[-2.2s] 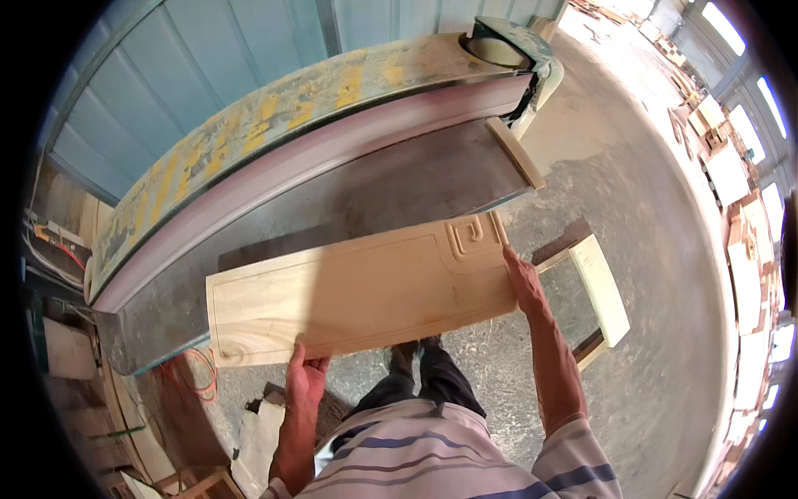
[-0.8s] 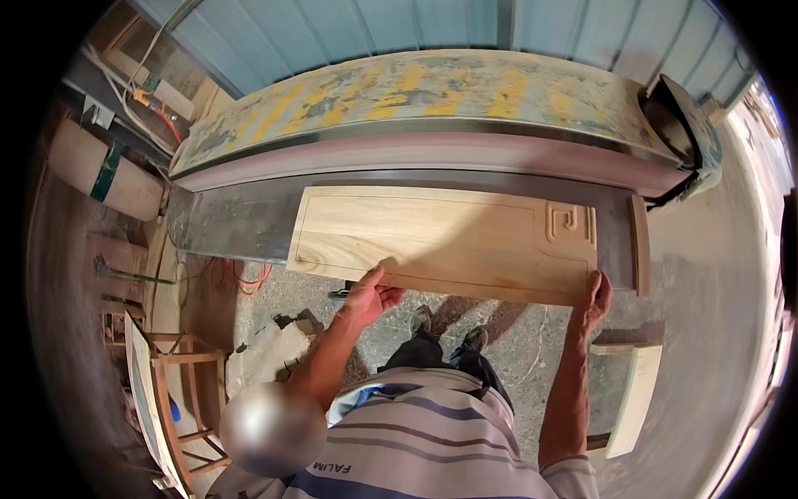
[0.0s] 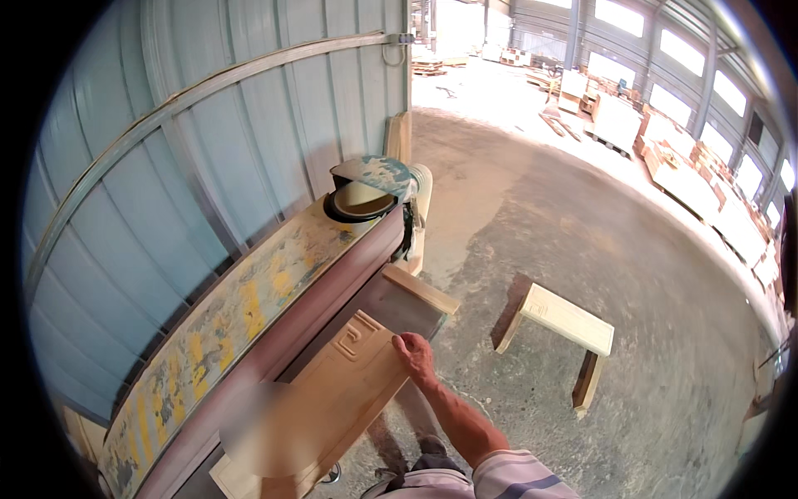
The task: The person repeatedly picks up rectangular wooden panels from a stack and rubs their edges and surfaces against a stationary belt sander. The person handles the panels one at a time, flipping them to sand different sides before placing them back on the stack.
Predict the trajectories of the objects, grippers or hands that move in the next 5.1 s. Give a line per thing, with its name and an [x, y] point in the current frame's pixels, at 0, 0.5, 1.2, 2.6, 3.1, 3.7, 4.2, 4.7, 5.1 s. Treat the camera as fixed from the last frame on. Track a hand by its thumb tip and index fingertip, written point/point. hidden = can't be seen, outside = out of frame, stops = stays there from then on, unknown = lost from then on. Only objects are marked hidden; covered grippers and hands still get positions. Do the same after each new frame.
carved rectangular wooden panel: [322, 407] [324, 402] [339, 382] [303, 409] [282, 434] [306, 409] [290, 418] [300, 407] [304, 409]
left hand: outside [288, 489]/[273, 481] [296, 447]/[279, 429] outside outside outside outside outside outside
right hand: [395, 340]/[401, 338] [388, 343]/[398, 337] [383, 340]/[393, 334] [385, 321]/[395, 320] [353, 363]/[365, 356] [377, 330]/[387, 328] [351, 354]/[364, 348] [370, 340]/[380, 335] [396, 315]/[394, 319]

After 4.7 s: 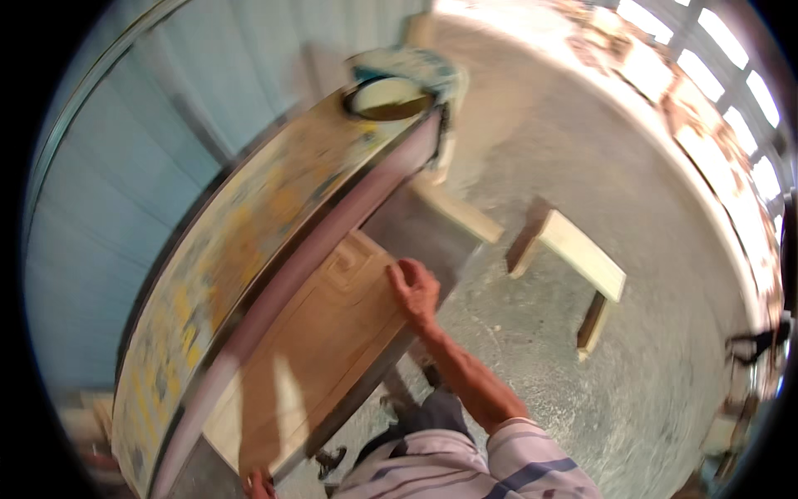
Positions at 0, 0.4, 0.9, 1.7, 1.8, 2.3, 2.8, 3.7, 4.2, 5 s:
carved rectangular wooden panel: [309, 353] [315, 356] [314, 362] [308, 364] [312, 362] [314, 359] [304, 369] [317, 405] [315, 372] [310, 404]
left hand: [253, 471]/[257, 471] [272, 464]/[262, 469] [276, 462]/[265, 469] [264, 476]/[257, 479] [270, 471]/[260, 474] [279, 460]/[268, 468] [265, 472]/[258, 475] outside/[250, 497] [214, 478]/[211, 462] [226, 488]/[229, 471]
right hand: [394, 270]/[405, 263] [428, 241]/[423, 245] [425, 239]/[425, 241] [413, 260]/[414, 259] [420, 252]/[417, 255] [434, 228]/[437, 228] [411, 254]/[414, 255] [400, 297]/[404, 284] [437, 249]/[427, 240] [468, 207]/[442, 209]

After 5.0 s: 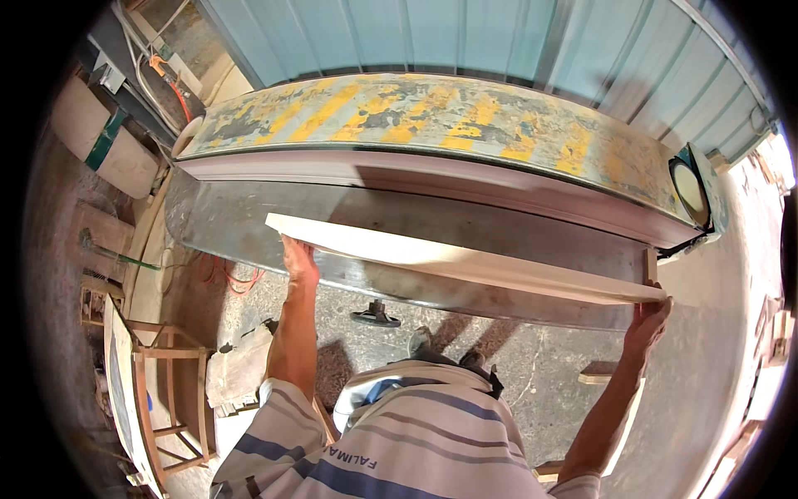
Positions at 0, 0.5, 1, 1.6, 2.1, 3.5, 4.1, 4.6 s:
carved rectangular wooden panel: [471, 271] [470, 271] [488, 271] [486, 270] [488, 270] [464, 240] [497, 246] [511, 249]
left hand: [280, 229]/[296, 224] [283, 234]/[298, 226] [278, 233]/[296, 228] [301, 243]/[308, 250] [305, 269]/[299, 268] [302, 243]/[307, 252] [326, 241]/[325, 251] [358, 223]/[354, 231]
right hand: [670, 299]/[656, 283] [629, 317]/[632, 305] [607, 306]/[612, 290] [605, 308]/[600, 312] [609, 316]/[611, 312] [580, 273]/[587, 275] [604, 277]/[606, 282] [608, 273]/[610, 279]

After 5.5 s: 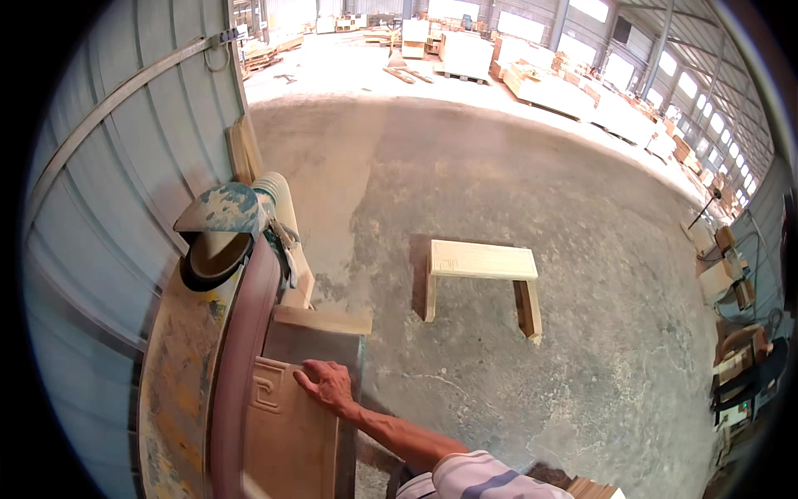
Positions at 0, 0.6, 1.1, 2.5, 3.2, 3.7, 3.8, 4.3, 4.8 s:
carved rectangular wooden panel: [291, 464] [293, 482] outside [301, 486] outside outside outside outside [317, 497]
right hand: [300, 376]/[308, 365] [316, 354]/[315, 352] [309, 383]/[309, 379] [323, 346]/[308, 339] [306, 332]/[298, 325] [309, 320]/[301, 319] [313, 322]/[304, 321] [371, 349]/[360, 343] [360, 361]/[353, 350]

